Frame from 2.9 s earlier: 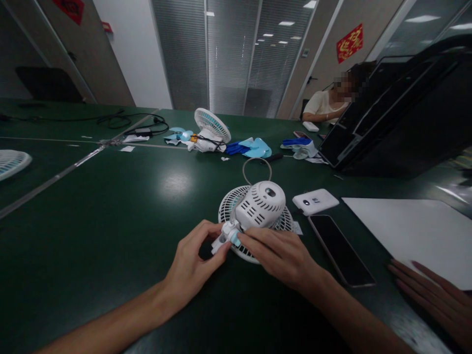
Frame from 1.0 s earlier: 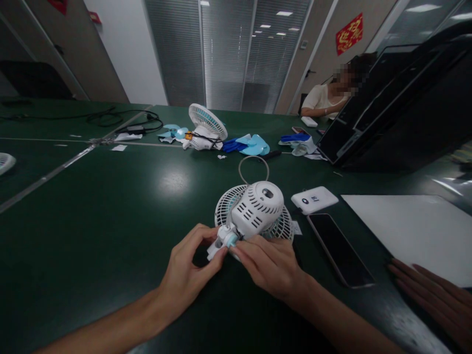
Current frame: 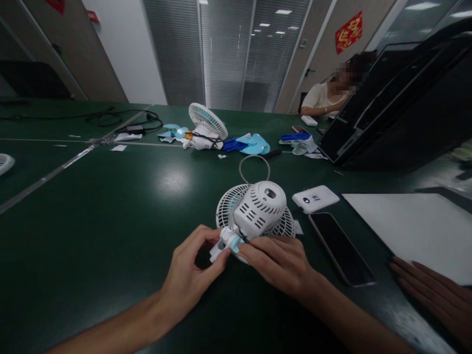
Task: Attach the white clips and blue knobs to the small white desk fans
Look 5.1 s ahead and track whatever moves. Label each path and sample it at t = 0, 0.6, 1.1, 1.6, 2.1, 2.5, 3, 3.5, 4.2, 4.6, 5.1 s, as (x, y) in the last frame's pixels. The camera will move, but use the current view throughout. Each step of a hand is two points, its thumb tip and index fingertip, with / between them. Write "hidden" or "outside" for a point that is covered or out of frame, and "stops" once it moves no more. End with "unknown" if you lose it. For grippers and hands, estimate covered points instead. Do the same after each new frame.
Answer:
small white desk fan: (257, 210) (257, 212) (257, 211) (257, 211) (258, 211) (258, 212) (252, 217) (144, 162) (138, 153) (136, 154) (180, 165)
white plastic clip: (219, 245) (218, 246) (218, 246) (218, 246) (219, 246) (220, 247) (202, 225) (102, 180) (109, 177) (117, 187) (148, 198)
light blue knob: (236, 244) (236, 243) (236, 245) (236, 245) (235, 244) (234, 245) (210, 223) (110, 172) (115, 176) (143, 192) (156, 195)
left hand: (226, 252)/(227, 242) (226, 252)/(228, 241) (226, 252)/(229, 241) (226, 252)/(227, 241) (225, 252)/(229, 239) (224, 252)/(228, 235) (212, 231)/(223, 218) (123, 181)/(113, 167) (130, 177)/(118, 161) (120, 167)/(109, 174) (160, 182)/(158, 182)
right hand: (250, 256)/(240, 248) (245, 251)/(244, 252) (242, 251)/(240, 258) (245, 251)/(245, 251) (245, 252)/(242, 247) (243, 250)/(248, 263) (245, 268)/(258, 280) (245, 266)/(255, 275) (245, 260)/(252, 269) (243, 258)/(252, 269) (241, 259)/(239, 259)

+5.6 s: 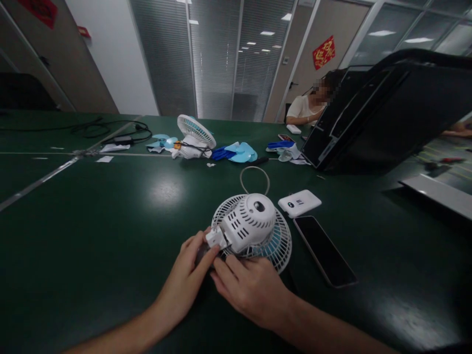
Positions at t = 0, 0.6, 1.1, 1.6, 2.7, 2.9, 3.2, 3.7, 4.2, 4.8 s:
white plastic clip: (202, 252) (197, 242) (193, 241) (197, 239) (205, 244) (205, 247) (205, 249) (207, 251) (212, 251) (208, 249)
light blue knob: (172, 233) (211, 269) (212, 273) (219, 268) (218, 250) (222, 247) (222, 246) (225, 248) (224, 249) (222, 246)
left hand: (216, 247)/(219, 239) (198, 249)/(209, 239) (206, 244)/(208, 231) (210, 243)/(214, 225) (207, 249)/(218, 230) (207, 250)/(221, 233) (206, 254)/(221, 236) (213, 260)/(220, 236) (221, 259)/(224, 236) (217, 256)/(223, 233)
right hand: (217, 273)/(214, 259) (219, 277)/(214, 264) (216, 278)/(213, 267) (222, 276)/(217, 261) (233, 264)/(218, 252) (233, 264)/(217, 252) (231, 262)/(218, 250) (236, 266)/(223, 259) (236, 259)/(229, 254) (228, 260)/(231, 264)

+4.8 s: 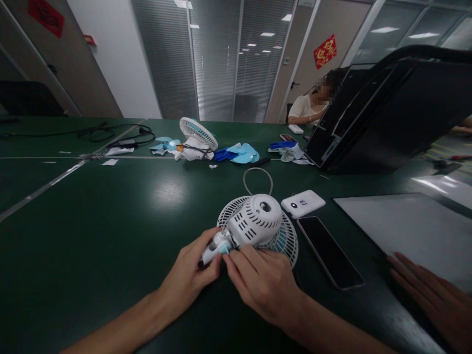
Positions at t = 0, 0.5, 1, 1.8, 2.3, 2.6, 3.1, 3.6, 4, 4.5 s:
right hand: (231, 261)/(234, 266) (239, 260)/(228, 253) (240, 261)/(228, 255) (236, 263)/(232, 257) (231, 264)/(234, 265) (244, 268)/(230, 259) (230, 260)/(237, 269) (245, 267)/(233, 258) (236, 264)/(231, 257) (232, 259)/(234, 265)

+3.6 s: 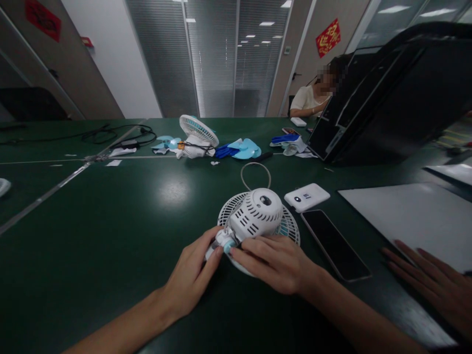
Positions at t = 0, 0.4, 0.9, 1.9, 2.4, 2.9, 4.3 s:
right hand: (249, 260)/(237, 252) (240, 258)/(235, 251) (236, 253)/(238, 259) (245, 254)/(233, 250) (244, 254)/(234, 249) (238, 255)/(234, 249) (245, 259)/(230, 258)

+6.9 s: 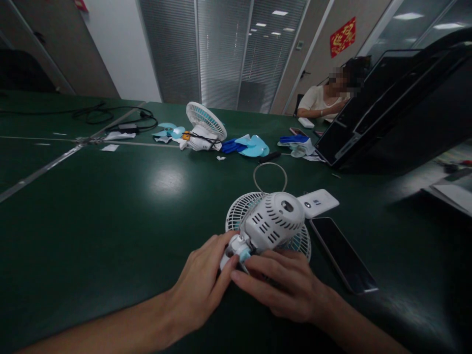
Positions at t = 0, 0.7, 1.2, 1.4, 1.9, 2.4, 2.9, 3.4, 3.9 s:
right hand: (258, 281)/(236, 276) (253, 266)/(242, 252) (260, 281)/(240, 270) (259, 270)/(242, 259) (262, 277)/(244, 274) (264, 274)/(241, 262) (260, 279)/(240, 272) (256, 268)/(242, 256) (260, 278)/(241, 265)

